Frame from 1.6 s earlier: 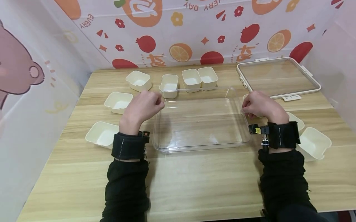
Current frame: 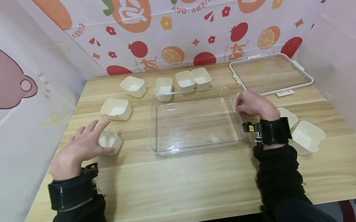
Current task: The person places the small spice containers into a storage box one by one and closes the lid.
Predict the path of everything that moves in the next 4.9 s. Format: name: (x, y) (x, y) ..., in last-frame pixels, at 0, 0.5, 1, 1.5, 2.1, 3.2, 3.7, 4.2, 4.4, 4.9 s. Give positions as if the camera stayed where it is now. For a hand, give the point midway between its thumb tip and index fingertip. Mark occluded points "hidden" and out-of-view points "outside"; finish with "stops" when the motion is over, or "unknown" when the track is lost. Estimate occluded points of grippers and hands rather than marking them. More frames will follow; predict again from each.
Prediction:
small cream spice container: (108, 143) (107, 143) (107, 143) (109, 141) (132, 109) (162, 100) (172, 102) (170, 103) stops
left hand: (102, 135) (101, 140) (100, 140) (102, 138) (126, 107) (155, 102) (165, 101) (162, 103) (163, 105) (165, 104)

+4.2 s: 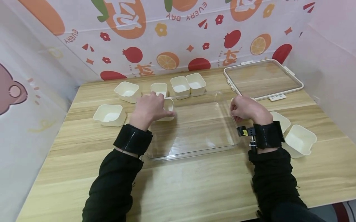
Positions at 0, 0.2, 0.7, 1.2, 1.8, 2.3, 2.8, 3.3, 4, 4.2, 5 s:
left hand: (158, 108) (158, 111) (161, 110) (159, 108) (159, 110) (162, 106) (151, 103) (143, 102) (130, 105) (129, 106) (101, 105)

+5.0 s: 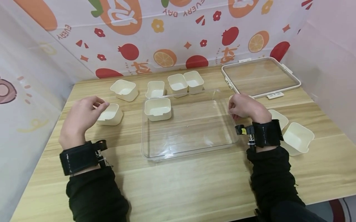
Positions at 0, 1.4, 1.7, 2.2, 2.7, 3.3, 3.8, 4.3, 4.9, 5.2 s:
small cream spice container: (110, 115) (108, 114) (108, 114) (108, 114) (108, 114) (100, 104) (98, 92) (106, 88) (133, 88) (139, 89)
left hand: (96, 103) (87, 121) (88, 122) (88, 122) (88, 122) (78, 111) (76, 101) (85, 96) (112, 96) (119, 98)

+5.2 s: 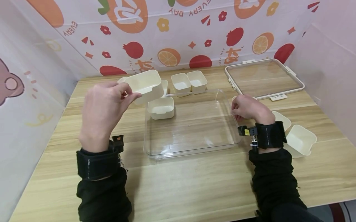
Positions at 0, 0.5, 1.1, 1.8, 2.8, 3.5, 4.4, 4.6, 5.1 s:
small cream spice container: (144, 87) (171, 93) (182, 96) (190, 98) (189, 104) stops
left hand: (125, 96) (153, 102) (165, 103) (174, 103) (174, 107) (172, 109) (171, 110) (171, 110) (172, 105)

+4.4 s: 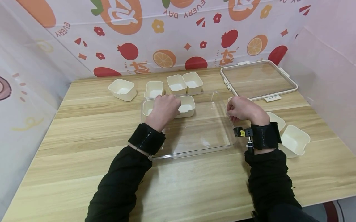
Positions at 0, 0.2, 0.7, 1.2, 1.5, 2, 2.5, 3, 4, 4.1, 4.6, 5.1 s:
left hand: (167, 111) (166, 111) (168, 106) (152, 96) (147, 96) (129, 86) (119, 83) (114, 84) (114, 84) (114, 84) (113, 86) (117, 94)

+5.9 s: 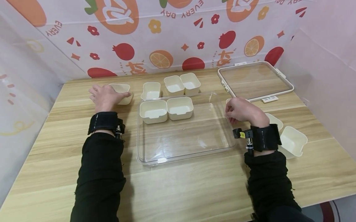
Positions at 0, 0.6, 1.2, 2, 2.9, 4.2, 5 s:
small cream spice container: (120, 94) (119, 95) (119, 94) (116, 82) (130, 73) (157, 73) (173, 77)
left hand: (112, 95) (109, 89) (108, 89) (106, 77) (119, 67) (148, 69) (163, 72)

